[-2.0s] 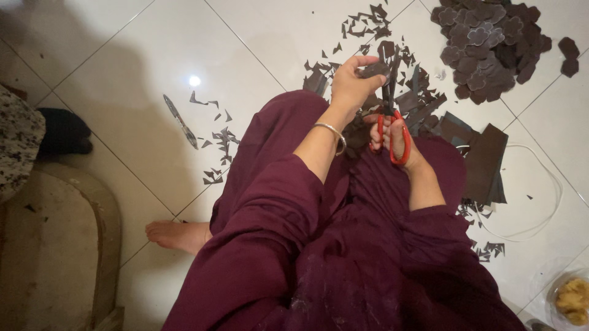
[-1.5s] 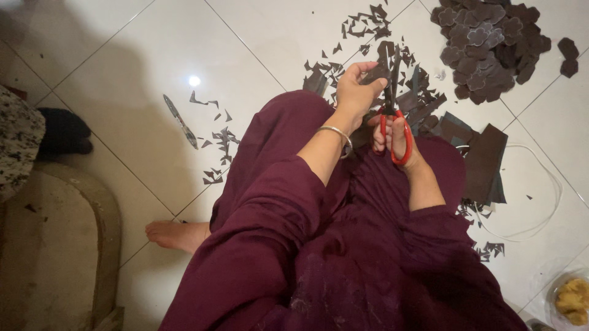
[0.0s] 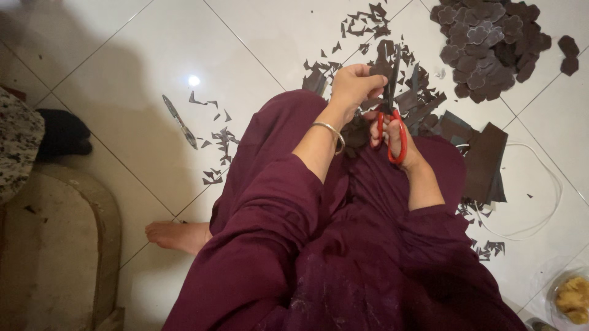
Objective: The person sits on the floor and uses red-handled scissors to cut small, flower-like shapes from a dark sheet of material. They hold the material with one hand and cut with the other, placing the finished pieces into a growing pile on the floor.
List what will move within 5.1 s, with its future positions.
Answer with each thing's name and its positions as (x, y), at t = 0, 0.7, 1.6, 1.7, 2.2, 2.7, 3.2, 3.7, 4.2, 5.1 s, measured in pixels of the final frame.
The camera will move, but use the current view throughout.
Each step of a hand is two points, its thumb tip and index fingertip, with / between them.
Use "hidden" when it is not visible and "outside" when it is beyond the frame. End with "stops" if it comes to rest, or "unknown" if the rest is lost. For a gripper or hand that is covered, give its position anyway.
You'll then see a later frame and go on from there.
dark flower-shaped cutout: (379, 73) (382, 74) (379, 69) (379, 69) (377, 67) (376, 71) (376, 74) (375, 75) (376, 75) (365, 75)
left hand: (384, 79)/(378, 80) (389, 82)/(383, 80) (381, 77)/(377, 77) (380, 77)/(377, 76) (377, 76)/(376, 75) (370, 73)/(370, 77) (375, 76)/(368, 82) (372, 77)/(367, 83) (373, 76)/(371, 80) (363, 73)/(361, 78)
right hand: (401, 124)/(365, 117) (405, 122)/(373, 123) (404, 120)/(374, 126) (403, 120)/(374, 127) (403, 120)/(376, 131) (394, 122)/(365, 116) (397, 123)/(363, 120) (397, 123)/(365, 124) (397, 121)/(369, 126) (395, 121)/(368, 136)

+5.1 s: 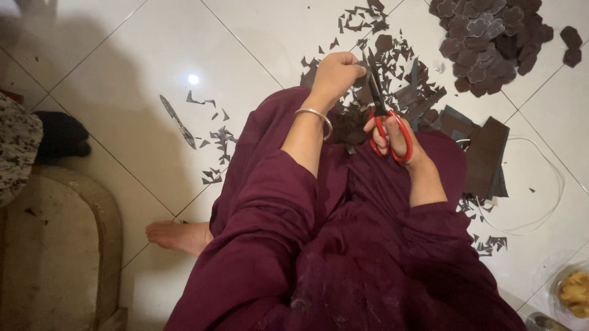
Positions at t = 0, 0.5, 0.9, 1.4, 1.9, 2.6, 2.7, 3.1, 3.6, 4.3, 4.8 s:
red-handled scissors: (381, 109) (389, 101) (422, 94) (434, 98) (442, 106) (443, 110) (443, 110) (445, 111) (444, 111) (531, 78) (401, 123)
dark flower-shaped cutout: (364, 71) (366, 67) (391, 96) (396, 100) (408, 96) (412, 95) (412, 95) (412, 96) (412, 97) hidden hidden
left hand: (362, 69)/(360, 74) (363, 67)/(362, 70) (388, 96)/(383, 94) (383, 90)/(385, 96) (369, 122)/(376, 108) (376, 95)/(381, 82) (378, 91)/(384, 78) (375, 112)/(383, 96) (375, 106)/(376, 104) (397, 75)/(400, 86) (384, 88)/(382, 80)
right hand: (395, 117)/(368, 132) (399, 112)/(372, 121) (395, 111)/(399, 103) (401, 108)/(412, 102) (417, 104)/(427, 102) (421, 103)/(431, 104) (421, 103)/(431, 103) (421, 103)/(432, 104) (422, 102)/(433, 102) (504, 56)/(505, 58) (410, 143)/(373, 128)

